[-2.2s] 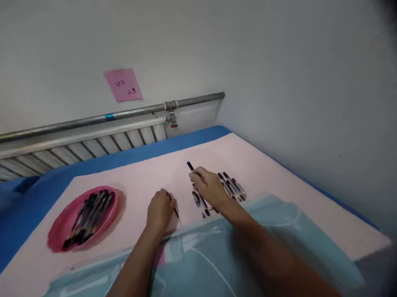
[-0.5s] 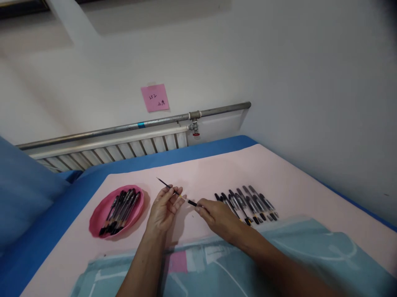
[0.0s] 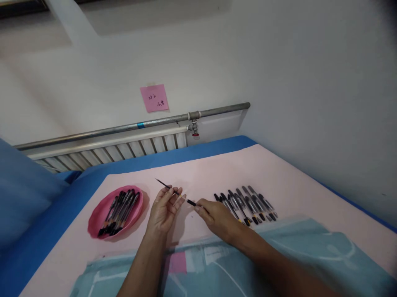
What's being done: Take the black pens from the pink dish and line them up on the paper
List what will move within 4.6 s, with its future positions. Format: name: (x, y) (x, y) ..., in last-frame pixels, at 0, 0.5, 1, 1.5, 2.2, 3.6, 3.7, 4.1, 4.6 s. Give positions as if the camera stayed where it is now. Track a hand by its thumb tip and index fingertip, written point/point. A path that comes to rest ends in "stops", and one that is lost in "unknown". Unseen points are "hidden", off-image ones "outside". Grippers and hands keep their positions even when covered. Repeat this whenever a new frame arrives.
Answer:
black pen barrel: (198, 206) (199, 206) (220, 183) (217, 185) (197, 206) (200, 207) (200, 207) (199, 206) (198, 210)
left hand: (174, 189)/(170, 188) (184, 193)/(182, 192) (223, 226)/(229, 229) (217, 221)/(215, 228) (180, 193)/(180, 191) (190, 195)/(190, 198) (191, 196)/(188, 203) (188, 194)/(187, 200) (188, 195)/(189, 198)
right hand: (197, 206)/(198, 214) (197, 206)/(197, 212) (218, 183)/(219, 192) (215, 186)/(215, 194) (195, 207)/(198, 215) stops

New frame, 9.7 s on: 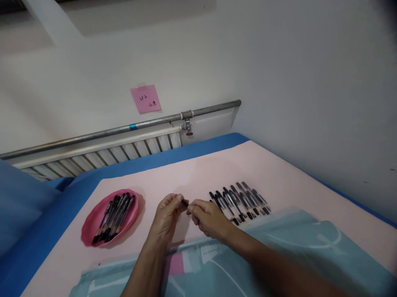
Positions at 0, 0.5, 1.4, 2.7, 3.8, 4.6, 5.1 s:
black pen barrel: (192, 209) (193, 210) (220, 188) (195, 206) (195, 204) (193, 199) (116, 198)
clear and black pen cap: hidden hidden (214, 208) (173, 194) (184, 198) (184, 195) (117, 191)
left hand: (182, 194)/(183, 198) (184, 195)/(185, 199) (195, 202)/(198, 196) (173, 192)/(171, 191) (190, 199)/(186, 204) (191, 198)/(189, 201) (116, 196)/(117, 192)
right hand: (190, 206)/(189, 213) (189, 204)/(188, 210) (213, 179)/(213, 183) (192, 207)/(192, 212) (192, 207)/(187, 203) (192, 203)/(188, 202) (191, 208)/(186, 205)

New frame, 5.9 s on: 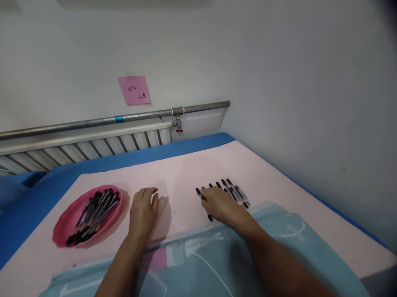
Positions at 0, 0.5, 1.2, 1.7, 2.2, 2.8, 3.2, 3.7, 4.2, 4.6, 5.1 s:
black pen barrel: (203, 203) (188, 207) (207, 175) (199, 183) (194, 187) (177, 204) (176, 204) (204, 174) (206, 174) (188, 188) (184, 190)
thin ink refill: hidden hidden (199, 199) (172, 219) (162, 194) (145, 185) (151, 185) hidden hidden hidden hidden
left hand: (155, 194)/(157, 190) (170, 200)/(174, 196) (204, 208)/(205, 210) (169, 211)/(165, 211) (163, 200)/(162, 204) (150, 185)/(147, 186) (156, 187)/(153, 188) (195, 209)/(197, 208) (217, 216)/(221, 215) (172, 190)/(172, 187) (164, 187)/(165, 183)
right hand: (206, 198)/(203, 201) (196, 208)/(190, 202) (206, 180)/(206, 178) (200, 187)/(199, 186) (195, 190)/(193, 191) (182, 209)/(179, 211) (183, 209)/(181, 211) (202, 177)/(202, 178) (204, 178)/(203, 178) (193, 191)/(188, 190) (191, 194)/(185, 192)

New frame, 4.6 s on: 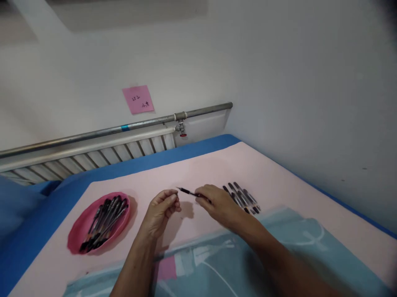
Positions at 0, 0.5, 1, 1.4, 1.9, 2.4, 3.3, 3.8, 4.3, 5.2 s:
black pen barrel: (194, 194) (190, 196) (190, 199) (188, 200) (187, 201) (187, 201) (186, 201) (186, 202) (187, 203) (189, 204)
left hand: (177, 197)/(177, 193) (169, 194)/(171, 190) (171, 196)/(171, 195) (170, 193)/(170, 191) (172, 191)/(172, 190) (173, 191)/(173, 191) (172, 192)/(170, 192) (173, 192)/(170, 194) (175, 194)/(172, 197) (177, 194)/(174, 199)
right hand: (199, 197)/(193, 196) (196, 200)/(191, 198) (196, 202)/(193, 203) (192, 204)/(187, 203) (191, 204)/(186, 205) (190, 204)/(188, 206) stops

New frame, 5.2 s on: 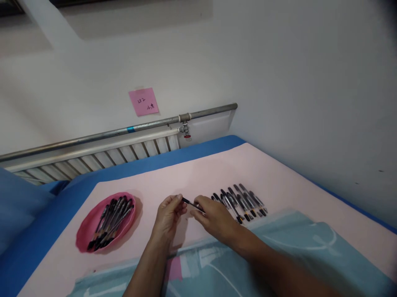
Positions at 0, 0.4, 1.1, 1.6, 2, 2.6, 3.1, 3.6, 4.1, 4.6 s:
black pen barrel: (194, 205) (195, 206) (194, 206) (194, 206) (194, 207) (194, 208) (194, 209) (193, 211) (196, 209) (214, 184)
left hand: (183, 195)/(180, 200) (184, 195)/(180, 201) (184, 195)/(181, 201) (184, 195)/(181, 202) (184, 195)/(182, 203) (184, 195)/(182, 204) (184, 195)/(181, 203) (183, 195)/(181, 204) (185, 195)/(187, 201) (202, 211)/(205, 212)
right hand: (195, 208)/(195, 209) (194, 208)/(196, 210) (194, 208)/(195, 211) (194, 208)/(195, 212) (193, 209)/(196, 213) (193, 209)/(195, 214) (193, 210)/(194, 219) (193, 210)/(193, 220) (198, 207)/(199, 217) (214, 185)/(214, 192)

